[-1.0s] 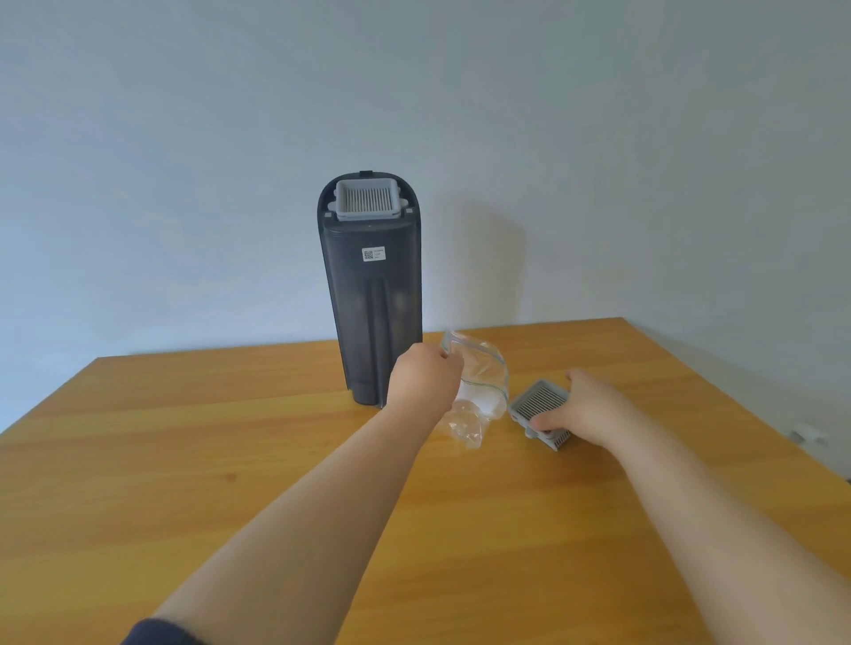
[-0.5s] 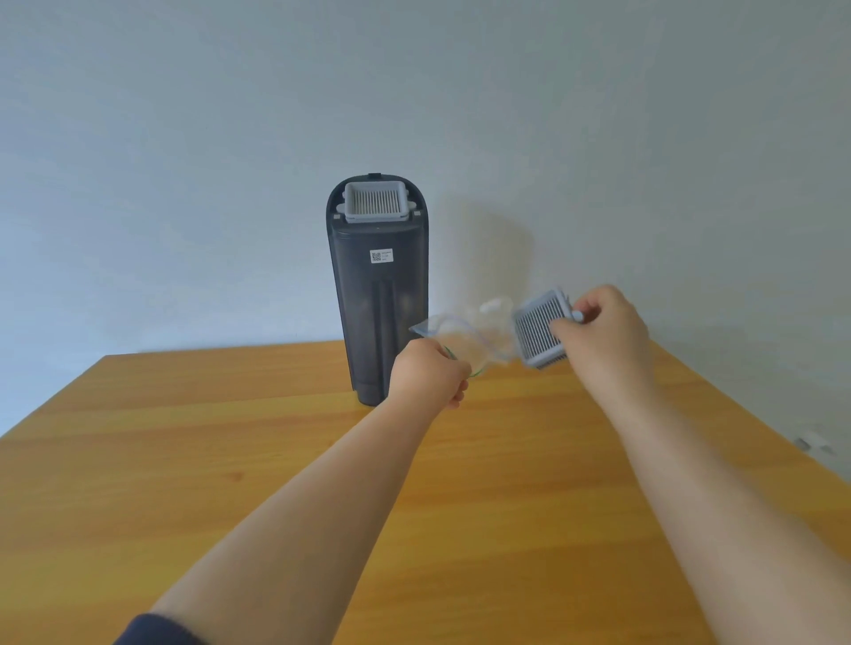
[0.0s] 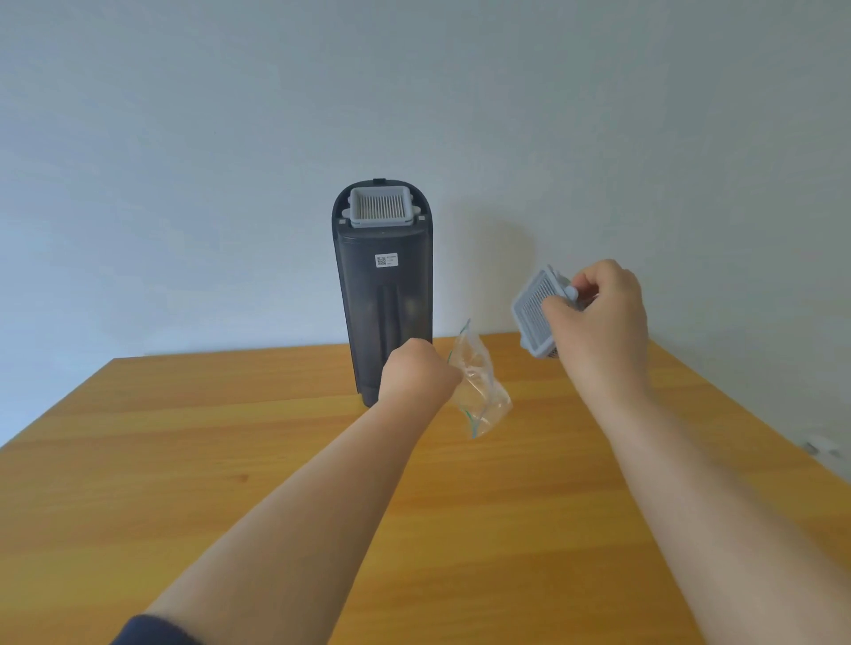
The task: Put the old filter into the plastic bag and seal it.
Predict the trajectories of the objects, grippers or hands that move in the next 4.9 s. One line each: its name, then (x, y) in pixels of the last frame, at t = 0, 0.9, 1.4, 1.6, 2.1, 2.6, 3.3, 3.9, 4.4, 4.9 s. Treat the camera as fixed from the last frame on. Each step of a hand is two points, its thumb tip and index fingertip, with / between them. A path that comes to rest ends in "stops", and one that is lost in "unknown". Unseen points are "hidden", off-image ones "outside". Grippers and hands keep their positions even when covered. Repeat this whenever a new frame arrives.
gray square pleated filter: (545, 311) (496, 384) (474, 409) (478, 410) (481, 390) (480, 389) (475, 364) (478, 384) (476, 422) (481, 421)
clear plastic zip bag: (477, 383) (489, 377) (477, 392) (477, 391) (480, 378) (481, 379) (474, 355) (486, 371) (489, 403) (492, 402)
left hand: (447, 373)/(444, 376) (473, 378)/(477, 378) (452, 365)/(460, 369) (454, 356)/(458, 367) (443, 370)/(440, 367) (427, 339)/(433, 335) (411, 339)/(424, 339) (428, 326)/(443, 321) (475, 334)/(470, 325) (473, 332)/(476, 339)
right hand: (560, 301)/(571, 292) (506, 381)/(514, 375) (468, 378)/(495, 371) (489, 377)/(489, 379) (504, 342)/(494, 336) (516, 345)/(524, 311) (519, 328)/(500, 364) (545, 349)/(550, 352) (487, 354)/(491, 357) (482, 346)/(482, 349)

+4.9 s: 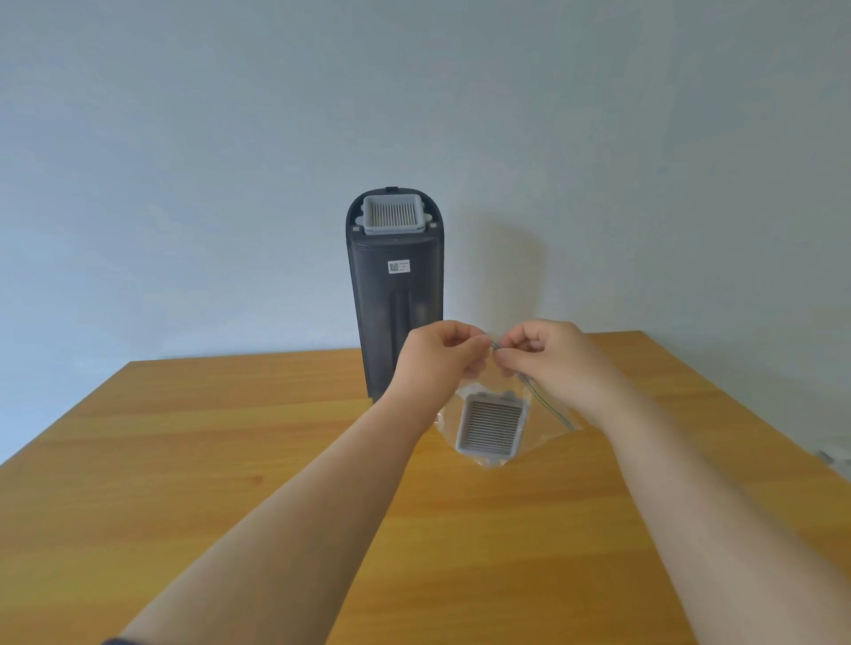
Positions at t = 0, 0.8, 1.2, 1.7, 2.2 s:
gray square pleated filter: (492, 426) (474, 418) (480, 426) (475, 425) (457, 401)
clear plastic zip bag: (503, 407) (493, 402) (499, 407) (489, 405) (466, 382)
left hand: (484, 338)/(487, 344) (478, 327)/(483, 334) (482, 327)/(488, 335) (478, 326)/(483, 336) (432, 298)/(442, 312)

